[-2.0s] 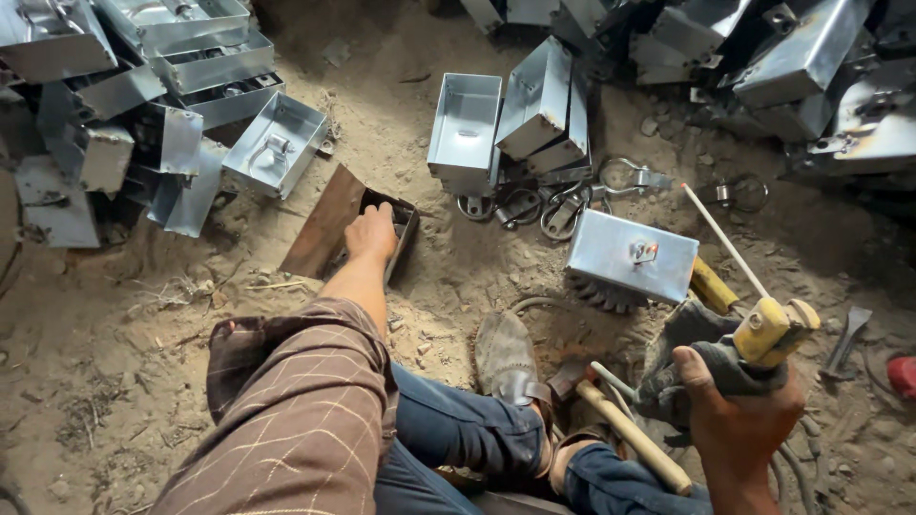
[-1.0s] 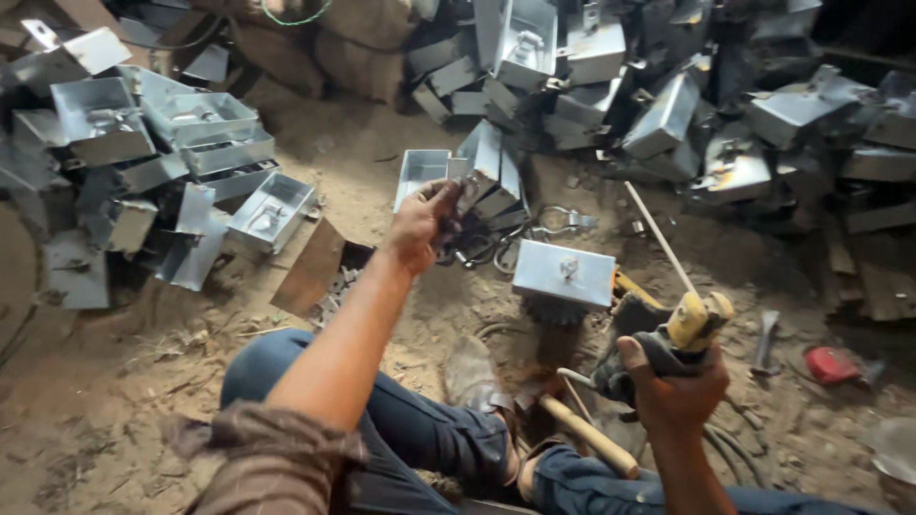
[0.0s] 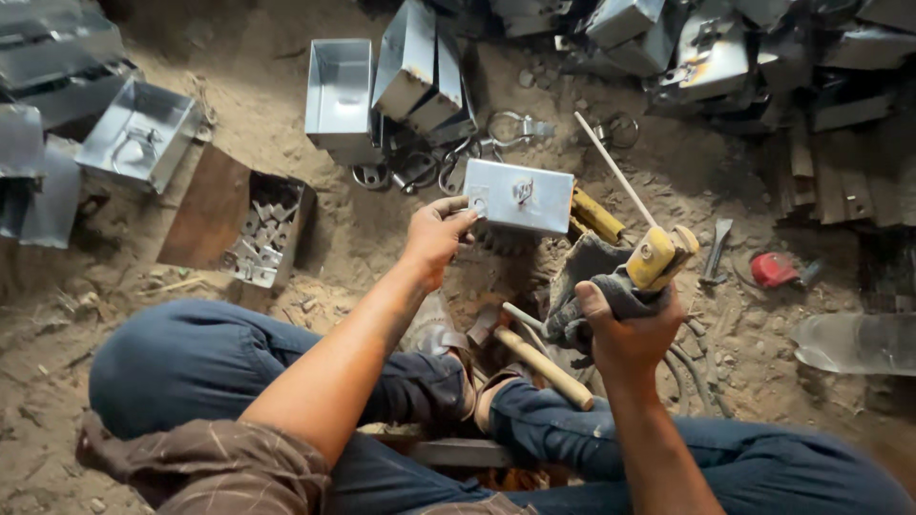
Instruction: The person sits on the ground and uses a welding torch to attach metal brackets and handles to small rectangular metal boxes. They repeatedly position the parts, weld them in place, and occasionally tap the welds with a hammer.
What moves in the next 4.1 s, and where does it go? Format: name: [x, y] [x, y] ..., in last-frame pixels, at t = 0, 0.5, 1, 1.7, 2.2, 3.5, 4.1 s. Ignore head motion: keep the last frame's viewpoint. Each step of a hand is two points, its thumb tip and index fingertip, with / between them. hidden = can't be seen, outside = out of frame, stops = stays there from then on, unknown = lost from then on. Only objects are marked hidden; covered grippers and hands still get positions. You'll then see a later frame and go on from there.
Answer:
yellow welding electrode holder with rod and grey rag: [654, 263] [590, 248] [562, 247] [550, 251] stops
small metal bracket with hole: [477, 202] [470, 221] [476, 220] [482, 221] stops
left hand: [475, 214]/[475, 201] [468, 231]/[466, 228] [469, 227]/[469, 230] [477, 231]/[464, 233] [481, 233]/[465, 239] stops
right hand: [585, 285]/[617, 273] [538, 277]/[568, 266] [516, 281]/[539, 264] [509, 285]/[530, 270] [509, 282]/[527, 265] [510, 283]/[528, 266] [510, 287]/[531, 272]

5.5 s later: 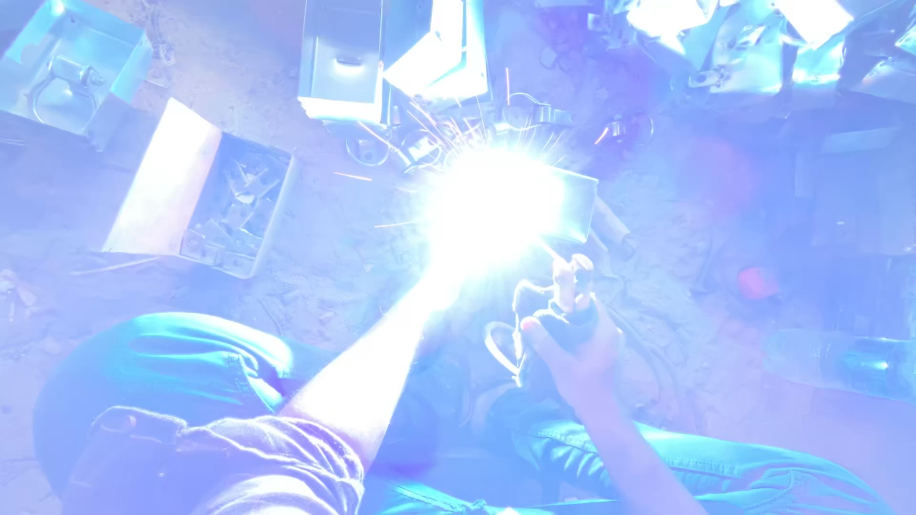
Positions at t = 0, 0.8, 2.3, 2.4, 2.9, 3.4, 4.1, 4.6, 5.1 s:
left hand: [488, 235]/[468, 242] [484, 235]/[466, 240] [484, 233]/[464, 239] [484, 233]/[463, 238] [485, 236]/[468, 243] [486, 229]/[480, 242] [501, 112]/[482, 133] [502, 116]/[484, 135] [503, 122]/[485, 136]

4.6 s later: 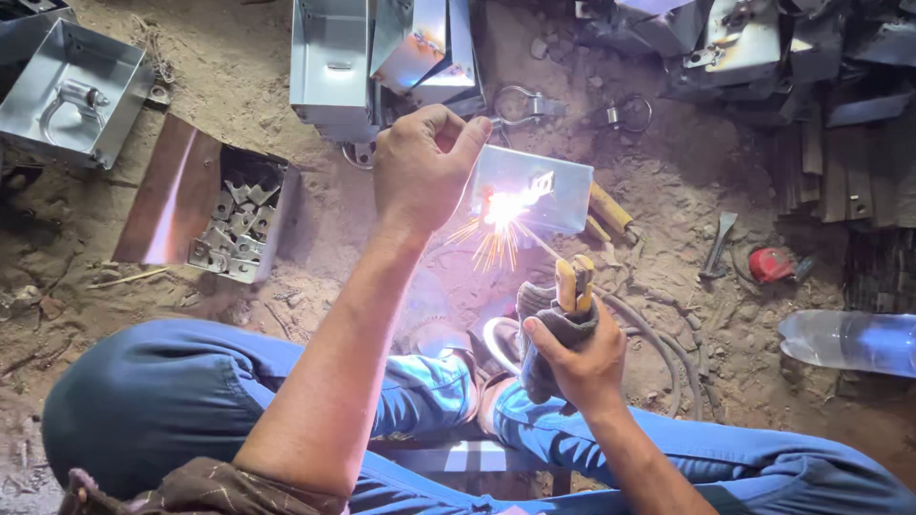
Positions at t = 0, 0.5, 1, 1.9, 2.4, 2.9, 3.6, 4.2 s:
yellow welding electrode holder with rod and grey rag: [574, 286] [573, 288] [589, 286] [543, 293] [540, 292] [538, 294] [539, 293] [563, 286]
right hand: [529, 324]/[554, 306] [533, 327]/[552, 311] [543, 318]/[563, 303] [505, 329]/[534, 294] [504, 328]/[537, 310] [504, 331]/[531, 299] [503, 331]/[536, 303] [522, 319]/[552, 290]

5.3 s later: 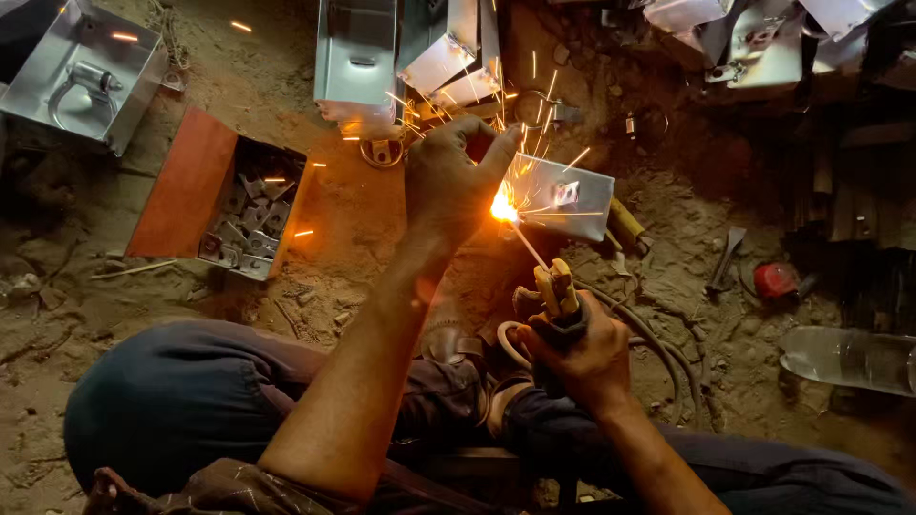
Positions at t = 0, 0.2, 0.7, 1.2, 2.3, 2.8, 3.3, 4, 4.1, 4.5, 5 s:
yellow welding electrode holder with rod and grey rag: [557, 292] [583, 291] [571, 291] [571, 292] [568, 291] [569, 292] [571, 287] [655, 276] [668, 276] [694, 282] [901, 298]
small metal bracket with hole: hidden hidden hidden hidden [506, 160] [511, 147] [519, 173] [508, 157] [511, 163] [522, 193] [545, 184]
left hand: [517, 131]/[497, 150] [516, 129]/[497, 150] [516, 132]/[501, 152] [517, 132]/[502, 154] [510, 170]/[506, 144] [508, 153]/[506, 145] [512, 164]/[509, 151] [510, 168]/[500, 142] [508, 165]/[500, 143] [510, 193]/[520, 170] [571, 131]/[595, 132]
right hand: [522, 330]/[553, 305] [535, 322]/[570, 293] [531, 322]/[561, 290] [532, 325]/[560, 296] [529, 327]/[558, 299] [531, 329]/[558, 298] [531, 326]/[563, 299] [596, 300]/[635, 289] [605, 297]/[647, 287] [631, 295]/[658, 292] [794, 310]/[818, 297]

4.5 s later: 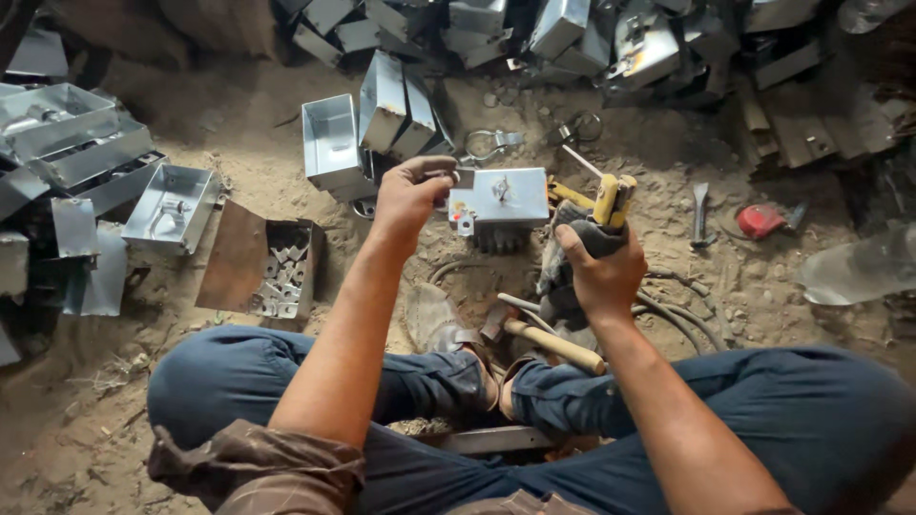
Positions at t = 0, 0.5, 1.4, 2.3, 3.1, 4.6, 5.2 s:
yellow welding electrode holder with rod and grey rag: [611, 206] [735, 149] [661, 201] [649, 205] [605, 213] stops
small metal bracket with hole: [461, 179] [488, 175] [524, 169] [531, 170] [529, 172] [533, 177] [536, 178]
left hand: [450, 180]/[455, 162] [499, 131]/[518, 127] [527, 158]/[534, 151] [524, 158]/[534, 147] [527, 156]/[533, 150] [537, 146]/[535, 149] [540, 143]/[533, 150]
right hand: [562, 229]/[592, 226] [663, 185]/[687, 174] [609, 231]/[627, 224] [599, 238]/[620, 228] [564, 243]/[585, 228] [560, 241]/[582, 230] [563, 243]/[584, 236]

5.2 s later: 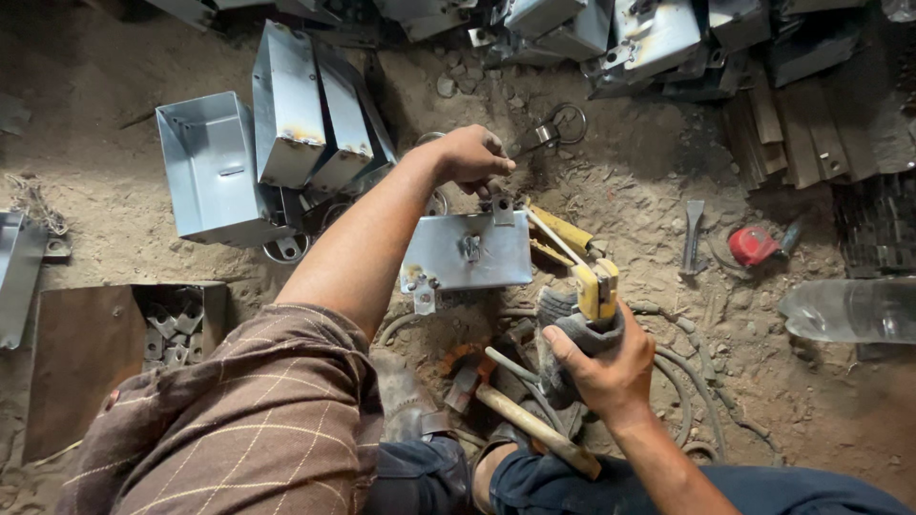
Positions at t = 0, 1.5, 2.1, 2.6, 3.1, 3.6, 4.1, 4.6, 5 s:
yellow welding electrode holder with rod and grey rag: [597, 292] [589, 285] [633, 286] [628, 288] [576, 287] [504, 288] stops
small metal bracket with hole: [502, 212] [502, 212] [502, 212] [509, 213] [482, 208] stops
left hand: [508, 168]/[500, 174] [509, 167]/[497, 165] [511, 165]/[502, 174] [495, 216]/[503, 200] [499, 170]/[495, 150] [402, 223]/[395, 192] [381, 196]/[373, 187] [382, 205]/[375, 184] [384, 206]/[374, 186]
right hand: [550, 332]/[573, 310] [545, 330]/[573, 310] [574, 318]/[599, 303] [570, 319]/[604, 298] [533, 324]/[564, 296] [484, 324]/[514, 287] [490, 328]/[523, 287] stops

